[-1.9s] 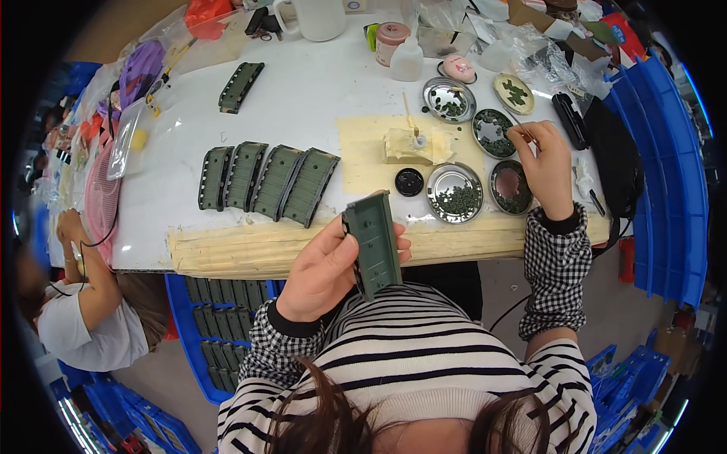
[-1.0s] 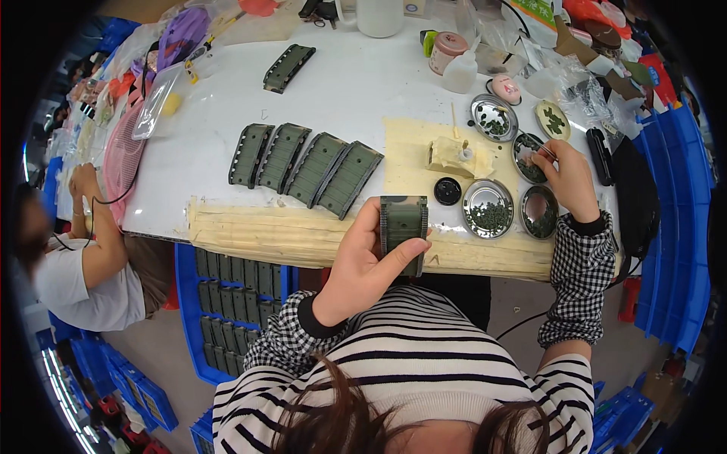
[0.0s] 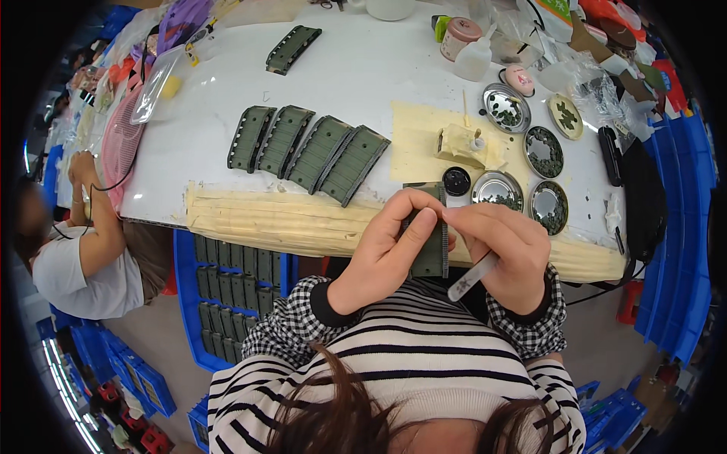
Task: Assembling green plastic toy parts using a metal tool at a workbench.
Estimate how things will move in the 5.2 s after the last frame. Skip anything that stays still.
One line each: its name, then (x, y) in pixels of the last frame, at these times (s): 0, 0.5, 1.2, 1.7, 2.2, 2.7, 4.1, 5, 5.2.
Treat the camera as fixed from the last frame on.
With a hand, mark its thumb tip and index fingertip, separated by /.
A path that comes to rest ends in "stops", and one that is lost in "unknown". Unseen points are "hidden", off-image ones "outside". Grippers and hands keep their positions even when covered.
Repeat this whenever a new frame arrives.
green toy tank hull: (427, 230) (427, 227) (430, 229) (431, 235) (429, 233) (425, 231) (428, 238) (444, 246) (444, 248)
metal tweezers: (478, 270) (477, 281) (471, 255) (457, 281) (563, 206) (545, 190) (532, 214) (491, 276) (503, 270)
left hand: (430, 212)/(445, 217) (434, 217)/(434, 224) (431, 237)/(395, 157) (431, 244)/(402, 167) (429, 240)/(396, 161) (421, 238)/(403, 168) (445, 242)/(446, 234) (449, 221)/(458, 233) (450, 216)/(460, 233)
right hand: (466, 235)/(452, 208) (452, 231)/(452, 214) (467, 216)/(469, 198) (476, 242)/(463, 217) (556, 206)/(558, 196) (545, 194)/(549, 189) (547, 212)/(546, 200) (456, 235)/(467, 222) (455, 236)/(466, 221)

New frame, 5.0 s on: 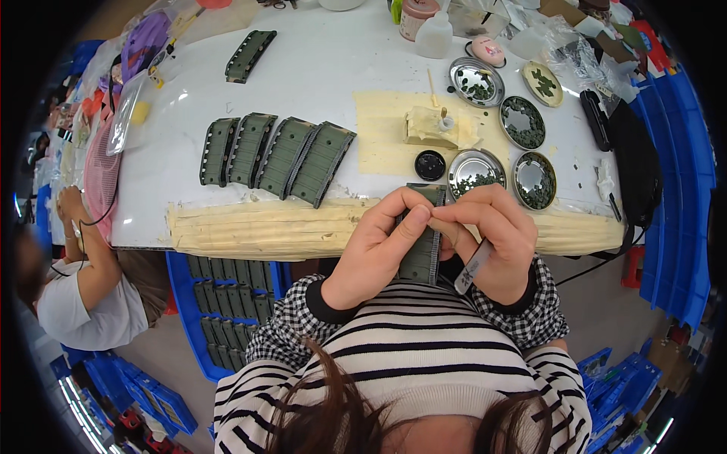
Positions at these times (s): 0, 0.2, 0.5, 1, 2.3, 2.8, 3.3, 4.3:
green toy tank hull: (423, 236) (422, 239) (420, 235) (417, 220) (404, 215) (387, 229) (396, 236) (406, 215)
metal tweezers: (476, 262) (489, 255) (480, 262) (474, 270) (514, 160) (502, 134) (532, 193) (525, 229)
thin glue applicator stick: (444, 113) (444, 113) (444, 113) (444, 113) (444, 113) (460, 109) (444, 169) hidden
left hand: (423, 209)/(437, 220) (424, 204)/(438, 220) (419, 204)/(431, 215) (424, 231)/(388, 146) (406, 212)/(403, 165) (369, 191)/(409, 169) (379, 194)/(422, 178) (409, 225)/(416, 170)
right hand: (434, 223)/(444, 208) (434, 224)/(442, 207) (433, 228)/(438, 207) (449, 215)/(456, 202) (486, 141)/(482, 116) (480, 114)/(478, 102) (463, 157)/(450, 152) (458, 162)/(460, 155)

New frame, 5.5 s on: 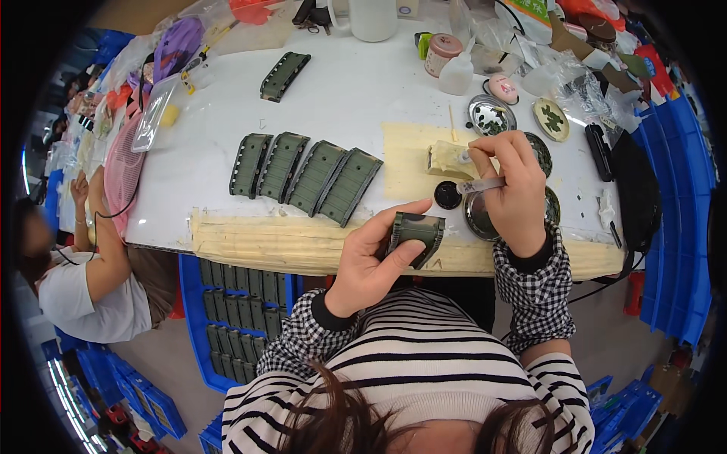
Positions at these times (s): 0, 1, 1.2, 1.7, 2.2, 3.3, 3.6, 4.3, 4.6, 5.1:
green toy tank hull: (416, 236) (409, 236) (302, 215) (226, 166) stops
green toy tank hull: (284, 76) (284, 76) (284, 76) (284, 76) (282, 57) (439, 247) (434, 244) (435, 249) (432, 247) (387, 229)
metal tweezers: (483, 184) (499, 302) (543, 274) (544, 252) (545, 237) (516, 271) (522, 260) (509, 265) (520, 251) (500, 203)
left hand: (418, 245)/(418, 201) (413, 239)/(410, 192) (323, 213)/(296, 158) (230, 141)/(205, 137) (288, 68)/(264, 45) (442, 231)/(445, 247) (431, 224)/(443, 243) (425, 222)/(442, 242) (422, 225)/(442, 211) (395, 232)/(392, 190)
right hand: (477, 153)/(481, 146) (461, 245)/(466, 215) (501, 221)/(506, 204) (548, 240)/(516, 221) (517, 219)/(521, 205) (463, 277)/(469, 248) (474, 264)/(474, 242) (462, 262)/(462, 241) (486, 240)/(476, 231) (463, 198)/(462, 191)

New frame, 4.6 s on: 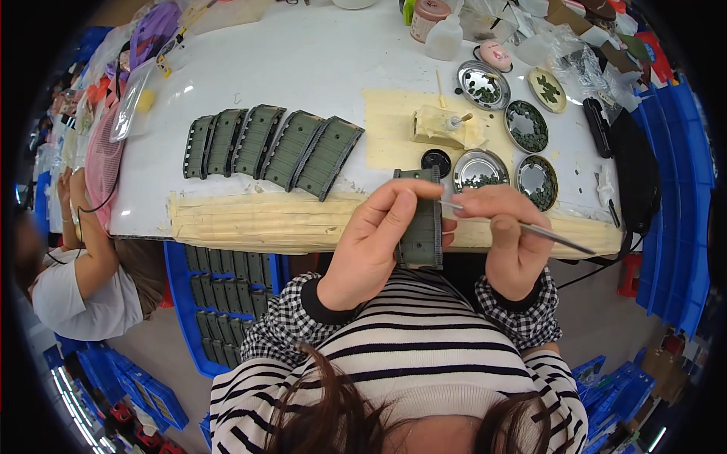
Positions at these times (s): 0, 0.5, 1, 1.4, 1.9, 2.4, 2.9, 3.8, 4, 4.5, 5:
green toy tank hull: (419, 220) (368, 201) (361, 198) (371, 196) (370, 196) (370, 196) (369, 198) (379, 201) (377, 205) (385, 203) (395, 199)
metal tweezers: (518, 226) (495, 174) (518, 214) (500, 251) (498, 255) (492, 267) (481, 273) (492, 283) (488, 284) (552, 231) (528, 194)
left hand: (408, 196)/(430, 181) (378, 204)/(375, 160) (367, 191)/(350, 147) (372, 184)/(354, 146) (374, 183)/(357, 145) (376, 182)/(355, 146) (371, 183)/(367, 156) (378, 186)/(380, 154) (373, 189)/(379, 164) (384, 196)/(375, 145) (394, 191)/(380, 144)
right hand: (480, 212)/(468, 203) (454, 167)/(453, 161) (478, 199)/(462, 192) (452, 241)/(441, 223) (448, 238)/(442, 222) (441, 247)/(437, 225) (431, 259)/(431, 231) (436, 284)/(439, 242) (433, 285)/(436, 246) (512, 215)/(507, 202) (499, 180)/(498, 177)

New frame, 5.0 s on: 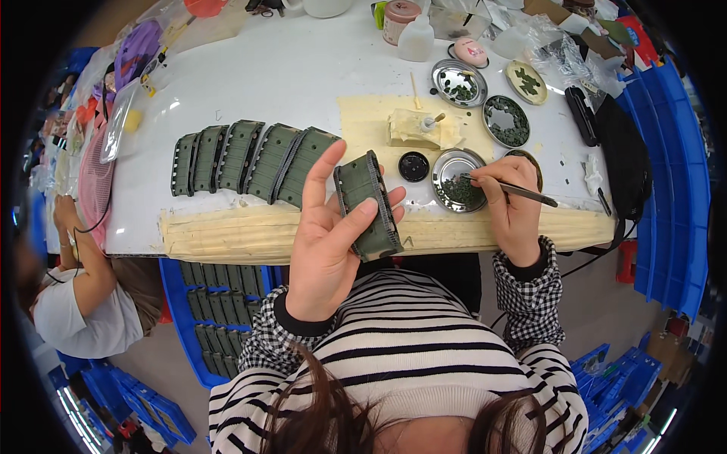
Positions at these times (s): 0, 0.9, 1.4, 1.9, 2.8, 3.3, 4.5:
green toy tank hull: (367, 207) (418, 225) (409, 220) (409, 223) (340, 203) (339, 199) (358, 194)
metal tweezers: (510, 190) (499, 224) (482, 257) (476, 265) (477, 180) (485, 187) (458, 276)
left hand: (369, 198)/(355, 151) (410, 189)/(426, 220) (393, 188)/(426, 205) (390, 190)/(423, 210) (348, 205)/(341, 156) (330, 192)/(332, 156) (348, 188)/(353, 153)
right hand: (479, 177)/(478, 175) (441, 227)/(439, 214) (427, 256)/(431, 220) (421, 267)/(422, 225) (439, 168)/(432, 168) (454, 174)/(439, 174) (407, 277)/(400, 246)

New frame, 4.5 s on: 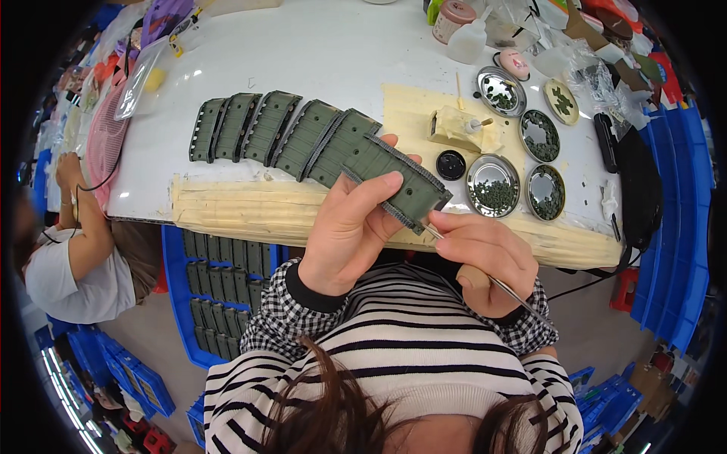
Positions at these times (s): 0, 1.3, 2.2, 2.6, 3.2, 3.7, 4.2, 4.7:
green toy tank hull: (395, 184) (395, 150) (411, 136) (424, 163) (423, 166) (424, 171) (417, 129) (419, 126)
metal tweezers: (491, 278) (570, 247) (544, 248) (539, 266) (533, 267) (528, 272) (578, 244) (559, 243)
left hand: (388, 176)/(394, 142) (333, 130)/(390, 116) (353, 120)/(424, 127) (377, 135)/(411, 101) (386, 147)/(411, 102) (384, 147)/(416, 108) (358, 109)/(437, 126) (366, 110)/(437, 124)
right hand: (439, 273)/(439, 242) (584, 258)/(530, 216) (530, 235)/(508, 185) (506, 261)/(504, 209) (489, 259)/(495, 212) (482, 267)/(485, 223) (582, 265)/(549, 183) (533, 227)/(527, 192)

